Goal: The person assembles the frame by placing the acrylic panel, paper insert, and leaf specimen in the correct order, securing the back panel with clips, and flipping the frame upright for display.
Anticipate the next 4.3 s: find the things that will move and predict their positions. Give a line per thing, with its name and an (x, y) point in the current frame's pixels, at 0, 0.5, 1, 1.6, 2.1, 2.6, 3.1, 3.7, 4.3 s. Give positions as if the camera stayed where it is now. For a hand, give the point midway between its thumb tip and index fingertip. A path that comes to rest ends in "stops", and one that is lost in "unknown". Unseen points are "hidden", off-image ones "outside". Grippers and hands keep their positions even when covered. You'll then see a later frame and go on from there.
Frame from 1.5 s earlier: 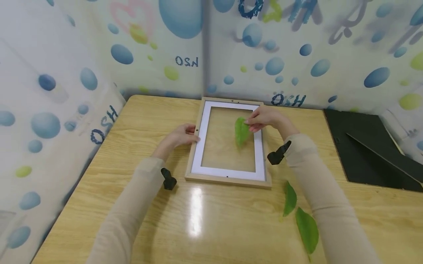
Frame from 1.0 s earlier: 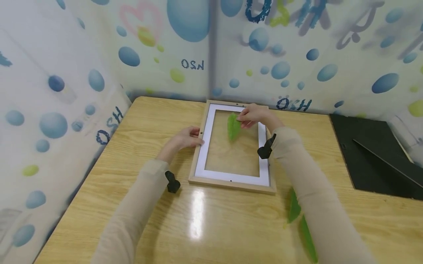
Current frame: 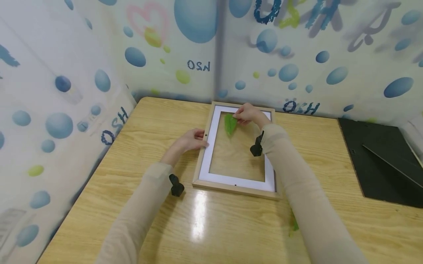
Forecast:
right hand: (229, 117) (229, 117) (236, 114) (224, 111) (220, 113) (229, 122) (232, 128) (230, 124) (270, 140)

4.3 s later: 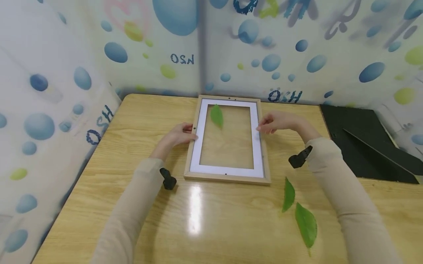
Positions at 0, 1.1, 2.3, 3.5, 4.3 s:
narrow green leaf: (289, 194) (291, 200) (279, 140) (238, 119) (236, 118)
right hand: (256, 130) (284, 188) (279, 136) (241, 118) (239, 119)

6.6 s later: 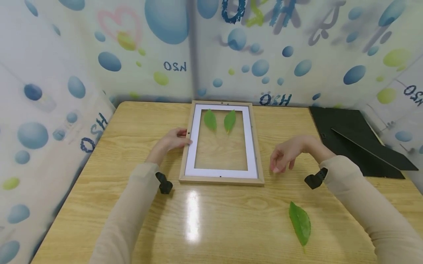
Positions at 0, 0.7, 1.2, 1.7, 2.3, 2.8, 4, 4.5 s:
large green leaf: (300, 223) (300, 223) (302, 227) (301, 227) (294, 202) (294, 202) (286, 178) (263, 157)
right hand: (271, 172) (290, 204) (295, 205) (298, 210) (288, 186) (287, 192) (277, 168) (260, 148)

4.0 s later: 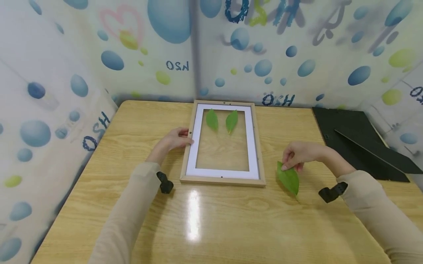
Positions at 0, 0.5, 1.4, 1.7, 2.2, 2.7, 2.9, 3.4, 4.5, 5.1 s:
large green leaf: (288, 179) (266, 158) (252, 139) (243, 142) (229, 147) (221, 149) stops
right hand: (280, 169) (262, 149) (240, 133) (233, 135) (225, 136) (221, 139) (221, 138) (225, 133) (209, 129) (208, 132)

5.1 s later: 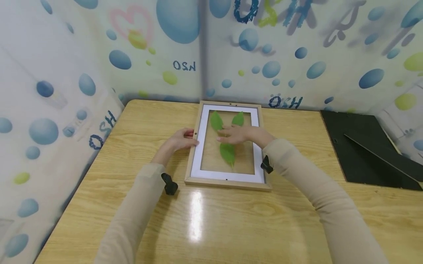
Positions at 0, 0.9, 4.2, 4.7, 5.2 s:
black back panel with stand: (366, 147) (366, 147) hidden hidden (326, 141)
right hand: (214, 134) (268, 122) unknown

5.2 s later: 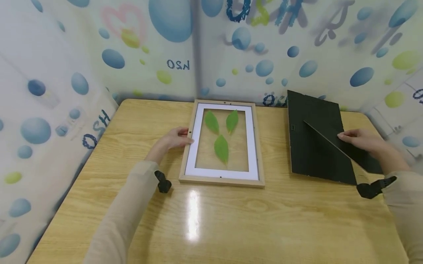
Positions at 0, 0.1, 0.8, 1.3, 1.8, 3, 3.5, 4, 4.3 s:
black back panel with stand: (318, 138) (311, 138) (269, 135) (261, 147) (262, 147) (264, 146) (264, 146) (258, 143) (241, 138)
right hand: (334, 134) (330, 133) (288, 131) (275, 142) (274, 146) (286, 143) (285, 143) (282, 138) (265, 133)

